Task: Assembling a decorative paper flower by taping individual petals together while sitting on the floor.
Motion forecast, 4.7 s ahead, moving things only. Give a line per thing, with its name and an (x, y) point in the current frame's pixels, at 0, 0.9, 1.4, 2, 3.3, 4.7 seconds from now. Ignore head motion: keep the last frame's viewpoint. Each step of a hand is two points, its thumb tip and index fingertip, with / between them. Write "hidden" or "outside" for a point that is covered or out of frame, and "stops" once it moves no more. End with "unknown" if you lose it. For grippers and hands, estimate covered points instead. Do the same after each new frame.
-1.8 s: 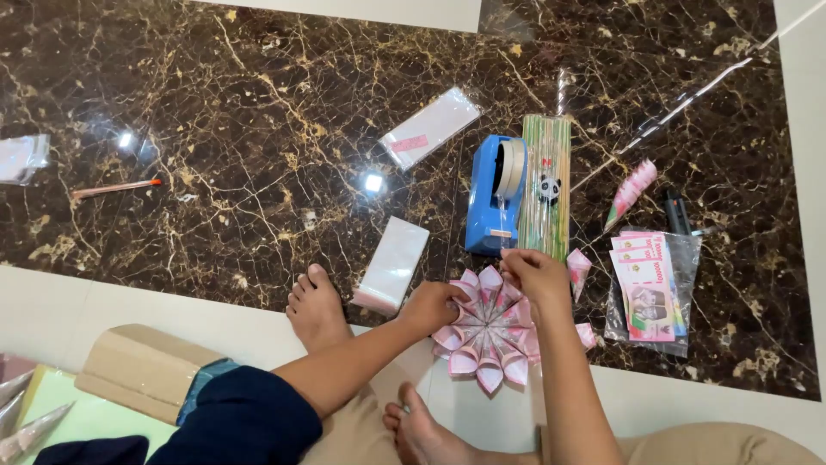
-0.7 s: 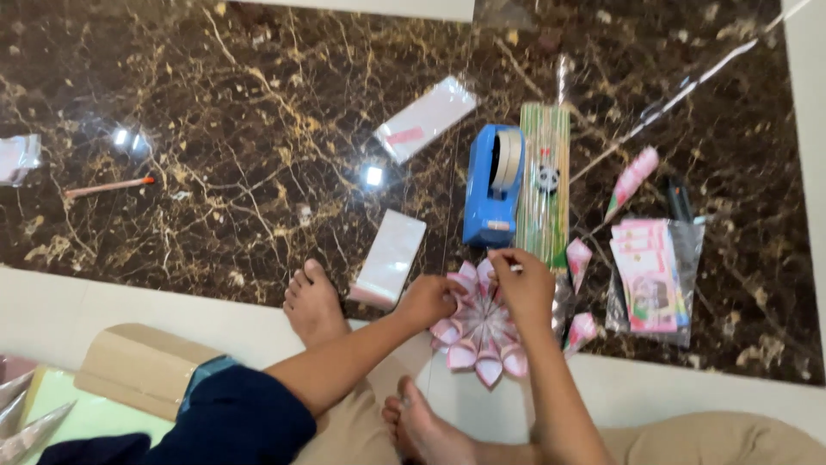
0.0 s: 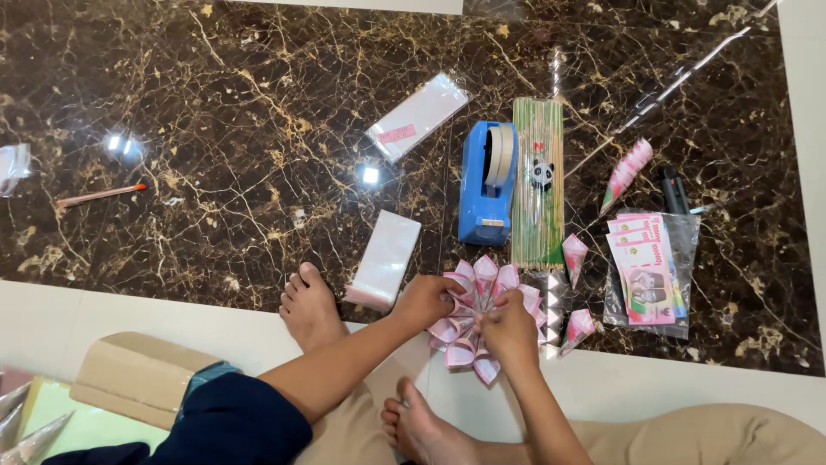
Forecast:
right hand: (478, 320)/(493, 308) (473, 323)/(472, 318) (477, 324)/(481, 325) (484, 325)/(478, 324) (505, 207)/(530, 201) (496, 303)/(490, 299)

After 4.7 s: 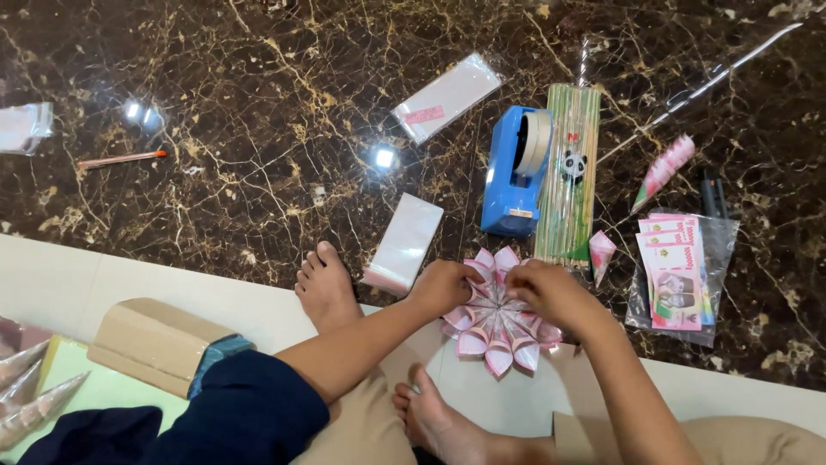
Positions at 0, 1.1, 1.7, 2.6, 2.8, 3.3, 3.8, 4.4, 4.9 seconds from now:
pink paper cone petal: (601, 253) (601, 253) (601, 253) (601, 253) (601, 253) (601, 253) (601, 253) (590, 285) (601, 306)
left hand: (464, 293)/(478, 285) (466, 292)/(479, 284) (466, 293)/(477, 286) (467, 292)/(476, 285) (467, 291)/(476, 285) (465, 291)/(475, 284) (460, 285)/(483, 273) (469, 289)/(481, 273) (474, 286)/(474, 266)
right hand: (518, 295)/(511, 289) (499, 300)/(508, 291) (507, 290)/(505, 287) (502, 286)/(505, 283) (504, 285)/(506, 284) (507, 275)/(511, 260) (607, 274)/(614, 255) (596, 300)/(603, 288) (610, 329)/(608, 318)

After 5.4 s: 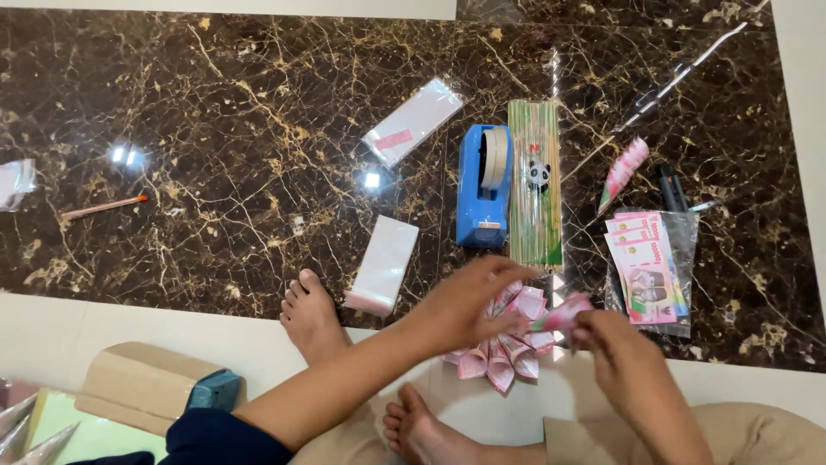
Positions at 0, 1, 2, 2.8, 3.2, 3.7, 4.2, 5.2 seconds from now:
pink paper cone petal: (527, 305) (496, 270) (493, 266) (489, 285) (496, 316) (497, 325) (498, 320) (489, 296)
pink paper cone petal: (565, 314) (537, 274) (533, 267) (534, 282) (520, 302) (514, 303) (511, 295) (492, 264)
left hand: (522, 322)/(540, 271) (506, 307)/(507, 293) (505, 299)/(501, 286) (473, 281)/(494, 251) (484, 320)/(512, 305) (480, 326)/(506, 315) (479, 316)/(500, 302) (468, 291)/(485, 275)
right hand: (584, 338)/(572, 325) (525, 308)/(579, 267) (520, 320)/(537, 273) (527, 331)/(527, 313) (533, 349)/(530, 324) (527, 352)/(525, 322) (529, 347)/(529, 318) (532, 311)/(529, 297)

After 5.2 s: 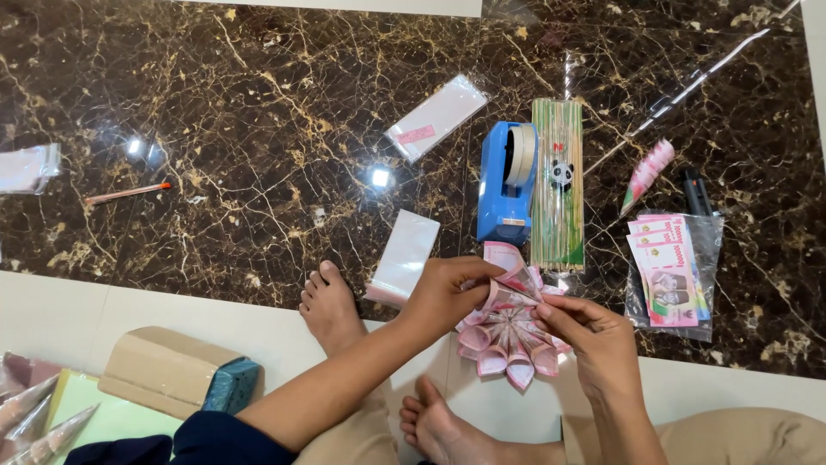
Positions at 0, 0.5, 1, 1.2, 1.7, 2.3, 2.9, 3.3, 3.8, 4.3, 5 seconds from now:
pink paper cone petal: (506, 296) (503, 304) (498, 299) (489, 286) (482, 278) (480, 274) (476, 269) (478, 270) (477, 269) (478, 270) (483, 276)
pink paper cone petal: (508, 264) (504, 272) (494, 267) (483, 254) (472, 246) (469, 244) (464, 240) (466, 241) (464, 242) (474, 245) (475, 246)
left hand: (485, 290)/(503, 274) (489, 303)/(505, 281) (481, 297)/(497, 278) (466, 286)/(484, 268) (459, 280)/(475, 260) (464, 272)/(474, 261) (463, 271)/(471, 258) (465, 271)/(474, 259) (466, 271)/(474, 258) (480, 265)/(484, 256) (477, 274)/(482, 261)
right hand: (548, 312)/(545, 297) (547, 317)/(545, 304) (543, 307)/(539, 292) (553, 240)/(557, 234) (532, 201)/(537, 204) (524, 231)/(529, 231) (532, 259)/(533, 249) (513, 261)/(516, 251) (503, 256)/(522, 233) (507, 266)/(532, 231) (504, 284)/(512, 260)

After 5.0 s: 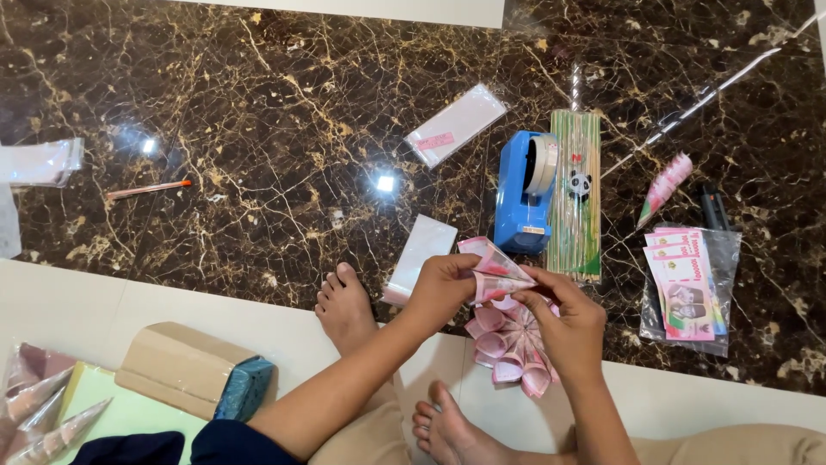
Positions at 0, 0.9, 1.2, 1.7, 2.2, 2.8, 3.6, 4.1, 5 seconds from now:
pink paper cone petal: (494, 285) (529, 255) (509, 270) (491, 270) (490, 267) (479, 264) (472, 267) (474, 270) (497, 289)
pink paper cone petal: (487, 256) (504, 252) (499, 268) (491, 296) (497, 291) (492, 293) (486, 298) (487, 300) (507, 314)
left hand: (488, 284)/(494, 271) (503, 271)/(501, 263) (490, 275)/(502, 278) (500, 302)/(513, 282) (498, 296)/(511, 283) (503, 279)/(495, 246) (505, 277)/(493, 247) (508, 279)/(497, 253) (520, 284)/(515, 283)
right hand: (516, 294)/(524, 271) (558, 290)/(561, 273) (541, 295)/(545, 279) (542, 312)/(538, 287) (533, 302)/(536, 284) (533, 224)/(539, 221) (527, 247)/(532, 247) (527, 272)/(530, 265) (531, 276)/(532, 257)

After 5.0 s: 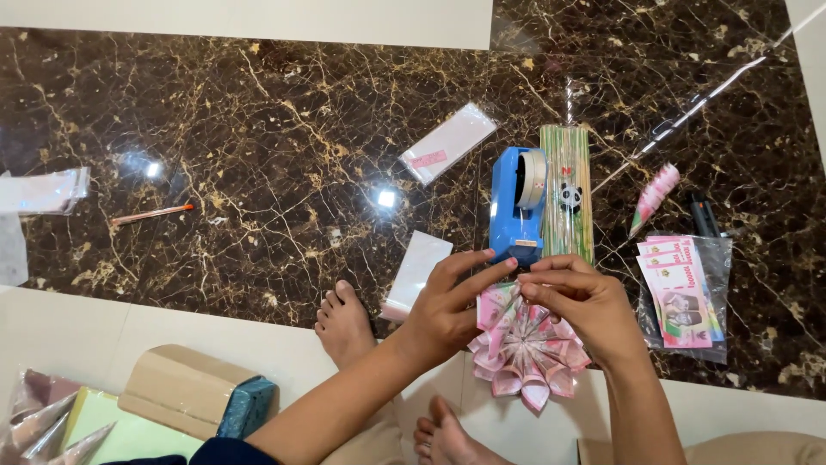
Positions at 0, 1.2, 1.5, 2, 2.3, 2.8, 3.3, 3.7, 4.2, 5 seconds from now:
pink paper cone petal: (494, 304) (493, 296) (490, 302) (501, 310) (500, 308) (520, 293) (508, 304) (506, 309) (502, 316) (478, 295)
pink paper cone petal: (505, 328) (477, 274) (481, 277) (510, 286) (524, 290) (545, 297) (526, 309) (525, 314) (524, 320) (505, 290)
pink paper flower: (525, 344) (525, 344) (525, 344) (525, 344) (525, 344) (525, 344) (520, 347) (521, 351) (523, 359) (509, 325)
left hand: (516, 298)/(511, 298) (509, 303)/(515, 286) (497, 303)/(509, 295) (495, 324)/(502, 319) (507, 319)/(485, 329) (501, 313)/(515, 297) (494, 315)/(496, 309) (492, 321)/(491, 317) (488, 338)/(496, 330) (467, 311)/(474, 306)
right hand: (528, 290)/(529, 271) (521, 305)/(535, 257) (525, 309)/(524, 285) (526, 339)/(524, 295) (526, 338)/(521, 311) (538, 323)/(537, 300) (528, 322)/(528, 325) (524, 331)/(524, 333) (527, 336)/(526, 340) (543, 314)/(534, 290)

